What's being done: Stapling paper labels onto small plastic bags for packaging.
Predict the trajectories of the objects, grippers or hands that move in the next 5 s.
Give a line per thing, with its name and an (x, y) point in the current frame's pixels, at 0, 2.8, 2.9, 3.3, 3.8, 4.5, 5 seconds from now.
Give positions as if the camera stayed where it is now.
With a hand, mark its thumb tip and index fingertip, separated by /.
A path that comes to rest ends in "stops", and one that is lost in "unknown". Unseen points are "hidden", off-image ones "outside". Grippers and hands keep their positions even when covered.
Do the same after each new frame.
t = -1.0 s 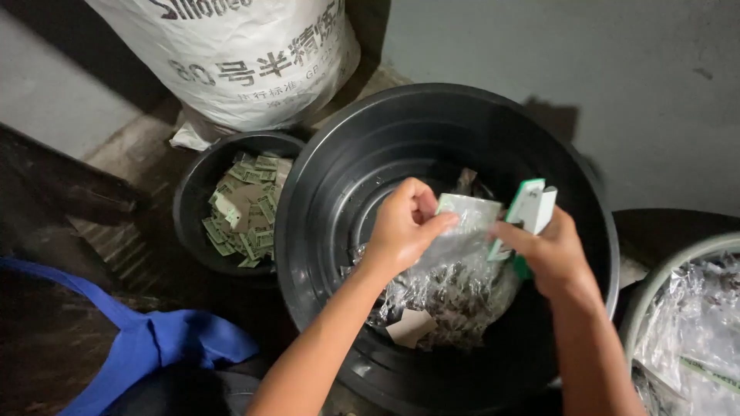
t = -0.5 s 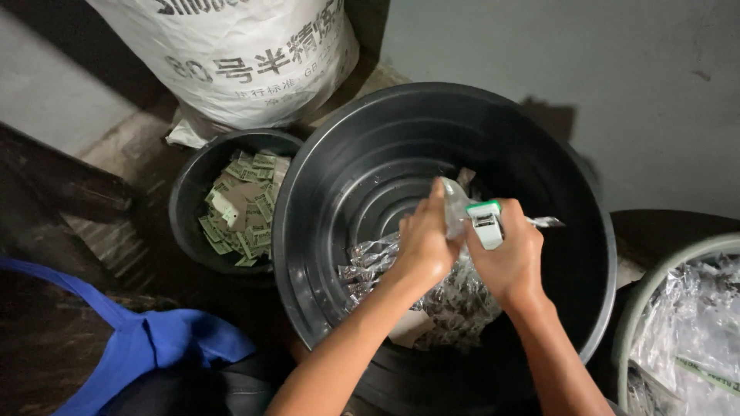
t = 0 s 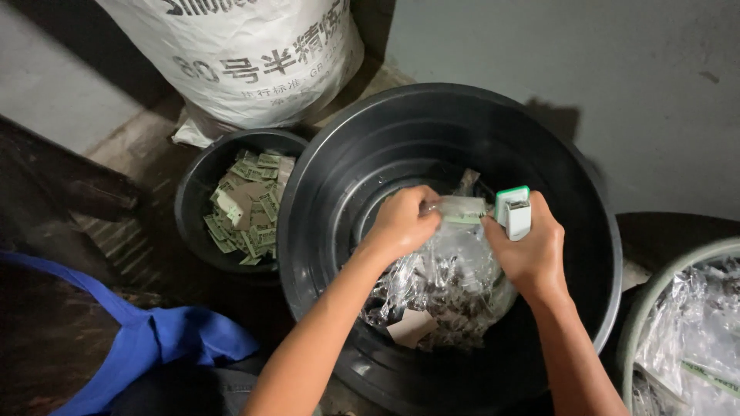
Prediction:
green and white stapler: (515, 213) (654, 258) (632, 234) (474, 256) (653, 229) (655, 221) (583, 223)
green printed paper label: (410, 327) (415, 320) (410, 321) (447, 219) (589, 194) (580, 189) (523, 211)
small clear plastic bag: hidden hidden hidden hidden (455, 211) (477, 205) (487, 148)
left hand: (437, 223)/(444, 210) (411, 310)/(414, 303) (418, 312)/(411, 312) (445, 206)/(446, 201) (463, 223)/(468, 227) (467, 202)/(461, 203) (498, 170)/(461, 155)
right hand: (487, 223)/(509, 214) (612, 251)/(630, 243) (577, 236)/(588, 231) (455, 266)/(467, 234) (621, 212)/(654, 198) (603, 213)/(632, 203) (542, 222)/(567, 224)

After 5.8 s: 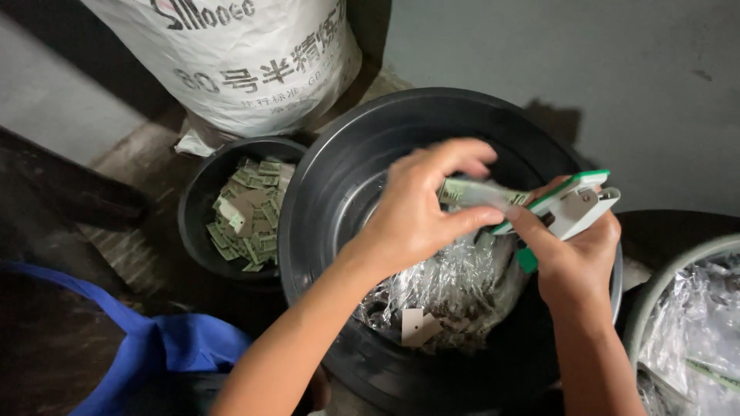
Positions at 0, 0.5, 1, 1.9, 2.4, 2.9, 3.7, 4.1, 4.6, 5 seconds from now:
green and white stapler: (564, 208) (543, 221) (553, 218) (619, 199) (661, 201) (565, 201) (574, 214) (580, 212) (562, 211) (601, 212)
green printed paper label: (480, 194) (471, 208) (479, 213) (489, 200) (568, 184) (507, 212) (495, 213) (507, 199) (492, 209) (494, 222)
small clear plastic bag: (474, 220) (471, 228) (475, 241) (483, 235) (541, 216) (509, 241) (495, 241) (496, 235) (481, 243) (484, 250)
small clear plastic bag: hidden hidden hidden hidden (453, 227) (463, 154) (500, 206) (496, 219) (481, 231) (483, 243)
left hand: (501, 218)/(491, 155) (494, 219)/(484, 152) (474, 219)/(484, 213) (486, 204)/(496, 191) (481, 249)/(450, 229) (455, 188)/(449, 179) (512, 224)/(507, 179) (491, 220)/(502, 200) (480, 218)/(467, 211) (485, 228)/(475, 225)
right hand: (510, 205)/(539, 201) (497, 222)/(521, 211) (501, 220)/(525, 211) (584, 179)/(574, 190) (600, 188)/(639, 174) (528, 211)/(554, 202) (521, 217)/(541, 212) (533, 210)/(549, 206) (511, 210)/(534, 212) (565, 189)/(576, 200)

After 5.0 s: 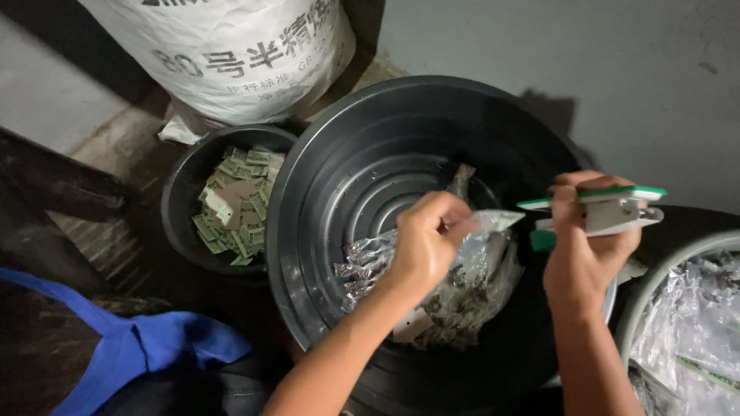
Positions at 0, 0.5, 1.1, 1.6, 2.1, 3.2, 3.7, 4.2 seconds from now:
green and white stapler: (604, 211) (560, 195) (680, 203) (620, 198) (587, 199) (582, 197) (564, 196) (552, 212)
green printed paper label: (491, 220) (490, 228) (609, 160) (537, 178) (497, 171) (518, 230) (499, 234) (491, 229)
small clear plastic bag: (480, 248) (483, 256) (564, 178) (518, 208) (480, 188) (506, 256) (491, 259) (483, 270)
small clear plastic bag: (460, 187) (460, 187) (465, 177) (446, 174) (537, 184) (507, 250) (492, 257) (483, 270)
left hand: (482, 225)/(472, 222) (477, 228)/(477, 225) (483, 184)/(462, 170) (434, 174)/(436, 180) (522, 262)/(499, 240) (513, 234)/(518, 217) (497, 236)/(491, 227) (496, 239)/(492, 227)
right hand: (566, 186)/(578, 198) (531, 184)/(547, 185) (623, 185)/(668, 164) (569, 196)/(601, 190) (529, 201)/(558, 188) (556, 187)/(561, 198) (546, 181)/(546, 191) (549, 179)/(531, 193)

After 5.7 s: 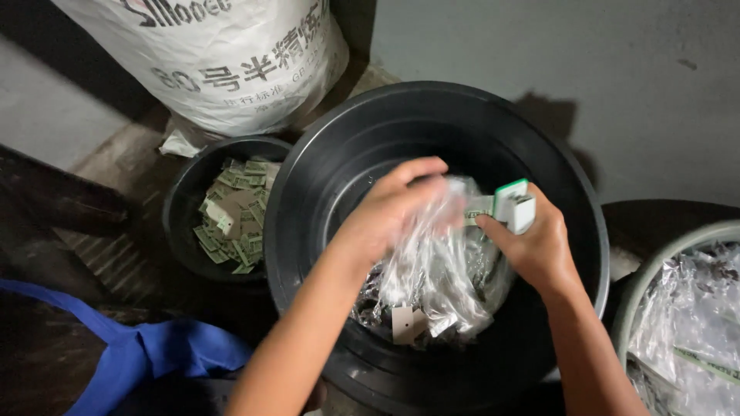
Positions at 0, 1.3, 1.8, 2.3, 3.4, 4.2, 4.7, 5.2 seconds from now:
green and white stapler: (513, 206) hidden hidden (651, 267) (595, 205) (549, 218) (575, 202) (537, 201)
green printed paper label: (401, 322) (401, 322) (401, 322) (415, 309) (531, 195) (486, 214) (478, 211) (485, 242)
small clear plastic bag: hidden hidden hidden (418, 240) (440, 176) (485, 242) (473, 247) (486, 275)
left hand: (430, 183)/(442, 164) (425, 321)/(437, 309) (403, 292)/(414, 284) (405, 300)/(408, 301) (423, 206)/(428, 201) (488, 217)/(510, 202) (470, 224)/(478, 204) (495, 249)/(488, 234)

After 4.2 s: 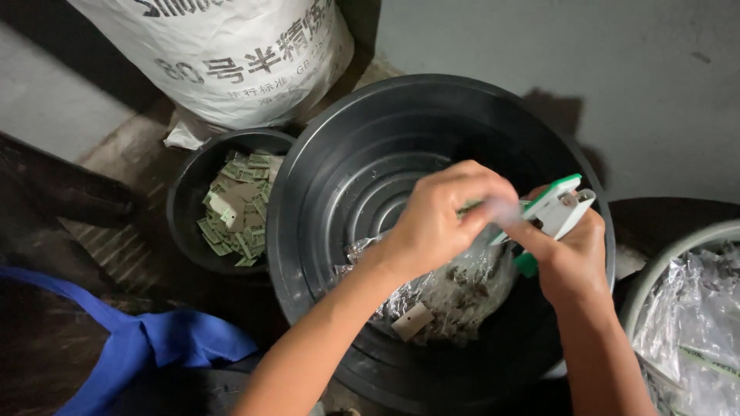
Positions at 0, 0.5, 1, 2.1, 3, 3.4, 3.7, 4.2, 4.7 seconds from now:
green and white stapler: (552, 214) (579, 198) (540, 196) (583, 191) (590, 202) (609, 201) (548, 192) (549, 202) (587, 196)
green printed paper label: (486, 208) (479, 205) (487, 237) (511, 196) (517, 207) (489, 208) (496, 233) (493, 221) (517, 184)
small clear plastic bag: (486, 237) (473, 242) (487, 271) (506, 227) (500, 236) (477, 240) (493, 262) (489, 250) (496, 215)
small clear plastic bag: hidden hidden hidden (444, 172) (502, 221) (477, 233) (493, 262) (490, 250) (498, 208)
left hand: (489, 211)/(511, 196) (471, 218)/(479, 198) (497, 245)/(489, 230) (418, 191)/(425, 198) (479, 215)/(508, 208) (465, 219)/(475, 199) (500, 242)/(496, 229) (491, 223)/(489, 218) (498, 191)/(502, 183)
right hand: (503, 216)/(530, 210) (583, 178)/(586, 167) (525, 171)/(524, 192) (537, 199)/(567, 193) (532, 203)/(554, 197) (569, 180)/(581, 176) (531, 173)/(530, 194) (546, 171)/(525, 185) (532, 200)/(560, 192)

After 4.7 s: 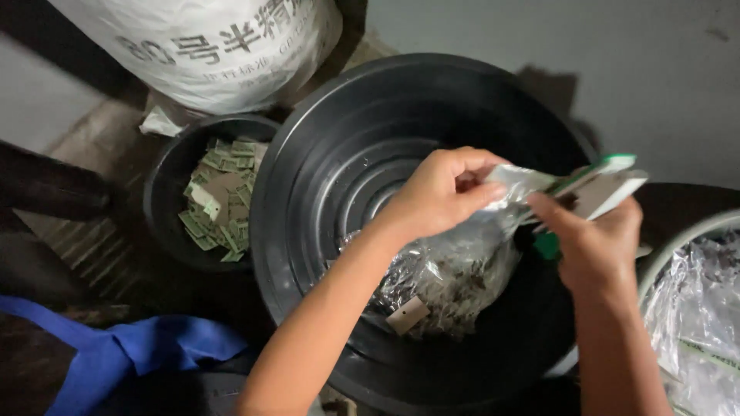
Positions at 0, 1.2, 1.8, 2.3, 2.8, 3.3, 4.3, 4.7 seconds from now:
green and white stapler: (595, 193) (553, 200) (591, 211) (610, 204) (557, 186) (534, 187) (532, 207) (492, 223)
green printed paper label: (520, 180) (501, 192) (530, 211) (491, 202) (486, 227) (485, 229) (465, 194) (453, 192)
small clear plastic bag: (497, 214) (485, 226) (503, 246) (486, 235) (482, 267) (484, 275) (457, 231) (454, 228)
small clear plastic bag: hidden (482, 148) (513, 222) (486, 231) (482, 264) (484, 272) (457, 225) hidden
left hand: (501, 188)/(505, 179) (478, 183)/(457, 188) (504, 203)/(533, 210) (482, 207)/(490, 191) (487, 232)/(485, 216) (492, 240)/(480, 233) (461, 218)/(421, 189) (434, 221)/(442, 208)
right hand: (536, 197)/(566, 188) (498, 204)/(528, 194) (526, 212)/(560, 199) (551, 188)/(579, 183) (542, 159)/(541, 179) (516, 164)/(518, 190) (486, 213)/(509, 209) (476, 219)/(491, 214)

